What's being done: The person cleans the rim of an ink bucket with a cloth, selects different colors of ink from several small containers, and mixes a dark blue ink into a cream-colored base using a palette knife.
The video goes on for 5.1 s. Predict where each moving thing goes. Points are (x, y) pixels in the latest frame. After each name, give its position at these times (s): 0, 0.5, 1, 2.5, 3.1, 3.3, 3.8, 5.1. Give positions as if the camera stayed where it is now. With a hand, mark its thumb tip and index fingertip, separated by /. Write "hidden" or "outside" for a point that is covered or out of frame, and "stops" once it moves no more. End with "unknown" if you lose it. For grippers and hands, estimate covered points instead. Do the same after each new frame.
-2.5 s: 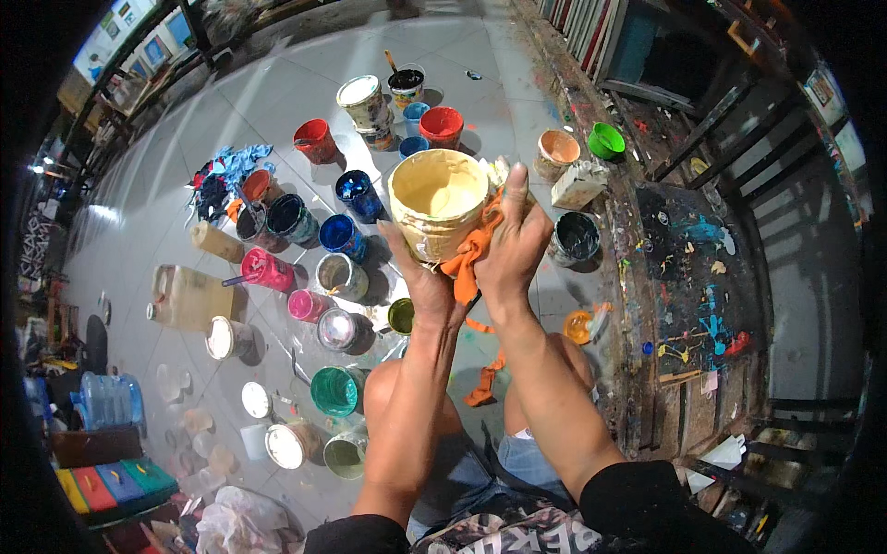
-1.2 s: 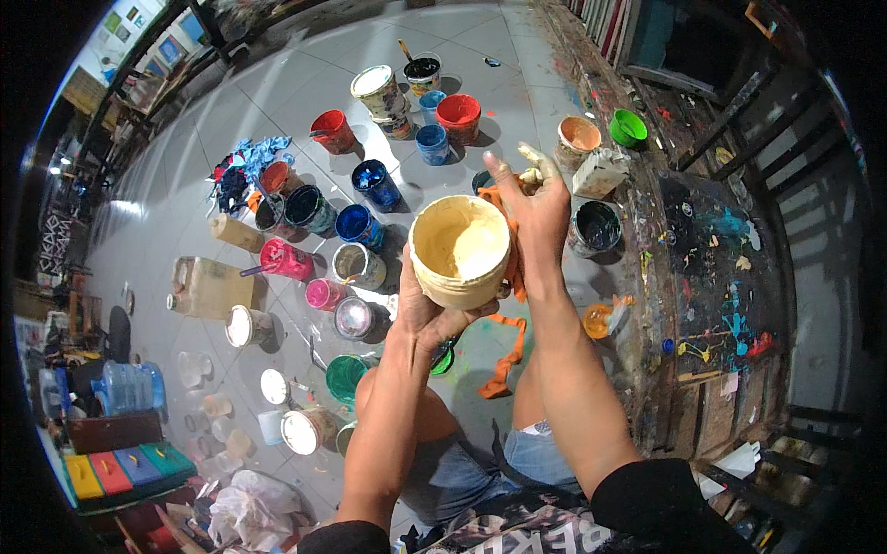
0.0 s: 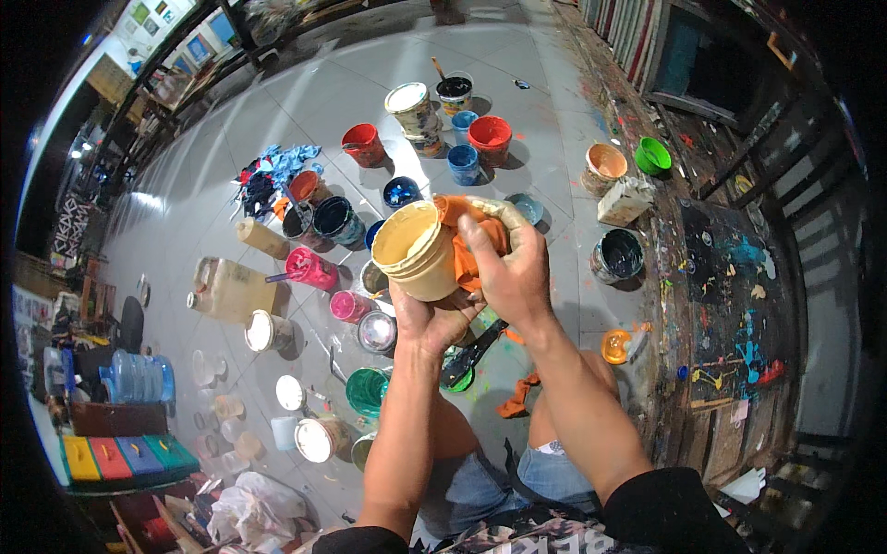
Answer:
cream ink bucket: (417, 251) (424, 256) (453, 271) (453, 270) (448, 301) (401, 262) (378, 244) (400, 248)
orange cloth: (474, 238) (475, 258) (496, 247) (502, 245) (510, 222) (482, 234) (440, 239) (447, 220)
left hand: (400, 244)/(455, 227) (404, 247)/(458, 237) (427, 248)/(480, 251) (406, 251)/(465, 245) (427, 272)/(479, 270) (374, 259)/(426, 244) (341, 272)/(361, 237) (451, 256)/(354, 252)
right hand: (466, 219)/(469, 208) (474, 237)/(466, 217) (478, 225)/(473, 218) (495, 212)/(510, 203) (524, 181)/(516, 177) (504, 199)/(502, 184) (449, 241)/(459, 206) (462, 216)/(461, 188)

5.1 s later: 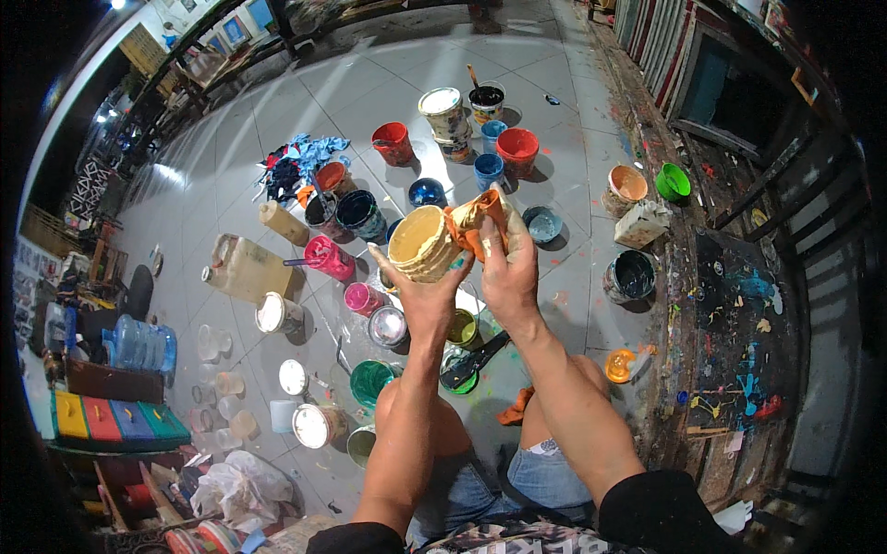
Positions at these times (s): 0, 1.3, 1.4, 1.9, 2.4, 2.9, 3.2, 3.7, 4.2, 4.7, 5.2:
cream ink bucket: (424, 244) (458, 247) (456, 246) (449, 245) (439, 244) (433, 243) (439, 236) (397, 261) (307, 259) (399, 237) (421, 221)
orange cloth: (473, 222) (502, 207) (502, 207) (498, 214) (487, 224) (468, 254) (490, 253) (574, 302) (570, 328) stops
orange spray bottle: (622, 364) (622, 364) (622, 364) (622, 364) (622, 364) (622, 364) (622, 364) (622, 364) (622, 364) (625, 363) (622, 342)
left hand: (472, 257)/(378, 244) (506, 285)/(420, 213) (503, 282)/(416, 215) (499, 269)/(411, 219) (478, 261)/(406, 221) (460, 251)/(400, 217) (471, 251)/(403, 210) (421, 305)/(350, 249) (266, 319)/(299, 242) (336, 278)/(392, 227) (371, 237)/(419, 199)
right hand: (488, 220)/(489, 193) (512, 209)/(490, 201) (514, 210)/(494, 202) (512, 212)/(497, 203) (492, 225)/(501, 198) (466, 254)/(489, 214) (514, 231)/(510, 208) (596, 288)/(574, 284) (565, 368)/(571, 358) (626, 344)/(651, 332) (626, 283)/(623, 253)

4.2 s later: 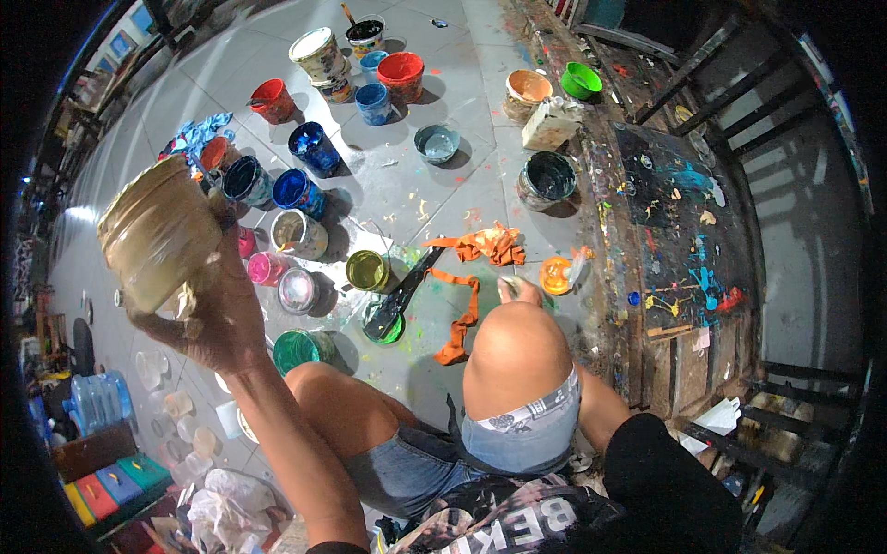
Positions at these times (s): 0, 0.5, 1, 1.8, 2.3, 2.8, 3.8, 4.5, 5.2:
cream ink bucket: (161, 235) (242, 177) (278, 157) (261, 191) (315, 313) (352, 353) (384, 283) (342, 171) (326, 179)
orange spray bottle: (560, 273) (560, 268) (529, 234) (228, 338) (242, 373) (254, 394) (413, 353) (377, 317) (368, 323)
left hand: (131, 315)/(156, 221) (186, 245)/(237, 169) (228, 191)/(275, 135) (232, 174)/(270, 150) (307, 258)/(330, 262) (359, 307)/(376, 321) (362, 246)/(391, 252) (289, 177)/(335, 151) (272, 193)/(312, 160)
right hand: (496, 287)/(500, 276) (558, 250)/(583, 234) (534, 170)/(524, 137) (338, 211)/(336, 186) (372, 280)/(360, 263) (396, 309)/(366, 291) (459, 279)/(457, 258) (413, 243)/(417, 222) (401, 239)/(390, 213)

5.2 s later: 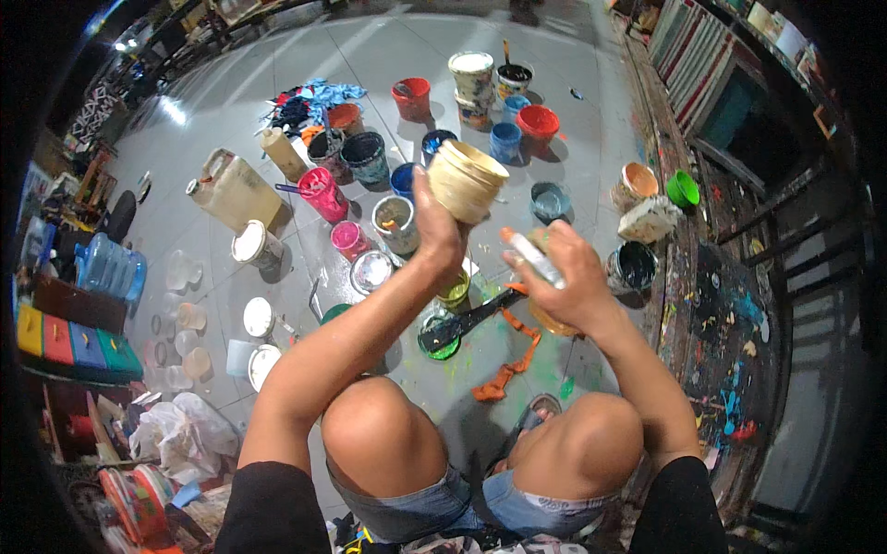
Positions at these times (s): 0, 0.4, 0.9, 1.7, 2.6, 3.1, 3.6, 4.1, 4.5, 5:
cream ink bucket: (466, 181) (455, 182) (463, 183) (473, 154) (500, 134) (480, 150) (457, 136) (444, 135) (441, 132) (453, 135)
orange cloth: hidden (563, 308) (563, 308) (569, 260) (556, 115) (527, 128) (507, 135) (471, 156) (472, 163) (515, 149)
orange spray bottle: (549, 288) (622, 331) (616, 351) (616, 351) hidden hidden hidden hidden hidden hidden
left hand: (414, 168)/(458, 160) (424, 170)/(469, 160) (422, 163)/(476, 163) (448, 148)/(472, 138) (460, 102)/(507, 122) (460, 136)/(482, 145) (440, 124)/(466, 127) (433, 127)/(461, 131) (435, 135)/(447, 132) (455, 144)/(449, 134)
right hand: (521, 259)/(520, 233) (628, 310)/(639, 299) (588, 361)/(613, 368) (571, 264)/(597, 231) (578, 111)/(581, 82) (533, 122)/(520, 119) (502, 140)/(514, 131) (464, 177)/(483, 145) (469, 183)/(481, 155) (502, 148)/(518, 133)

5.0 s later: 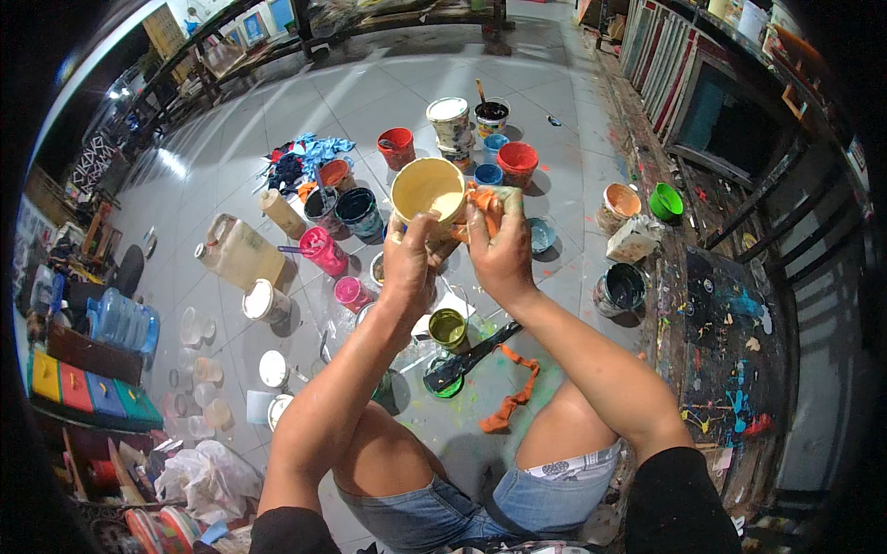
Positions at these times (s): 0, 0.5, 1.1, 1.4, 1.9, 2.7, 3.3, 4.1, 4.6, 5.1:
cream ink bucket: (428, 201) (443, 218) (426, 218) (430, 234) (423, 248) (404, 229) (387, 236) (147, 461) (217, 487) (296, 484)
orange cloth: (484, 208) (498, 200) (504, 199) (467, 191) (457, 219) (418, 255) (467, 245) (257, 386) (258, 338) (216, 421)
left hand: (430, 211)/(426, 198) (437, 230)/(433, 212) (400, 218)/(433, 213) (398, 227)/(440, 223) (379, 222)/(424, 221) (362, 225)/(403, 215) (343, 227)/(387, 219) (114, 471)/(142, 444) (188, 505)/(207, 476) (273, 502)/(295, 485)
right hand: (471, 210)/(484, 193) (485, 197)/(507, 179) (498, 182)/(528, 167) (474, 176)/(483, 180) (450, 210)/(454, 218) (413, 266)/(419, 253) (469, 208)/(451, 210) (217, 409)/(221, 406) (224, 382)/(226, 364) (185, 488)/(178, 471)

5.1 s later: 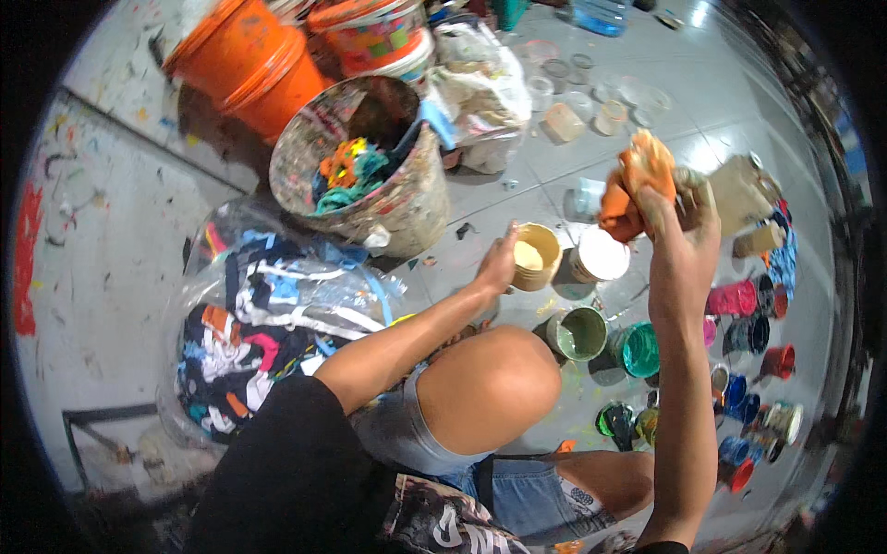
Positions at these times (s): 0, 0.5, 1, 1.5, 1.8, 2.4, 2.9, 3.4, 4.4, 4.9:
cream ink bucket: (534, 256) (533, 272) (478, 332) (474, 330) (477, 335) (454, 356) (472, 345) (474, 325) (472, 328) (464, 307)
orange cloth: (638, 184) (358, 144) (357, 154) stops
dark navy cloth: hidden hidden hidden hidden hidden (213, 368) (213, 368) (213, 368) (248, 350) (558, 327)
white and navy fabric strips: (298, 288) (298, 288) (298, 288) (292, 258) (329, 272) stops
pink fabric scrap: (263, 348) (263, 348) (263, 348) (263, 348) (261, 355) (326, 344) stops
left hand: (510, 223)/(523, 245) (509, 270)/(506, 238) (464, 313)/(464, 307) (459, 327)/(445, 308) (451, 324)/(444, 299) (439, 351)/(441, 331) (457, 332)/(455, 311) (459, 328)/(443, 297) (441, 310)/(460, 316) (425, 285)/(460, 287)
right hand: (642, 186)/(652, 169) (349, 128)/(366, 100) (311, 361)/(297, 333) (336, 301)/(333, 275) (280, 341)/(281, 325) (259, 341)/(238, 325) (308, 357)/(291, 352) (270, 306)/(278, 276) (219, 335)/(227, 302) (704, 214)/(654, 122)

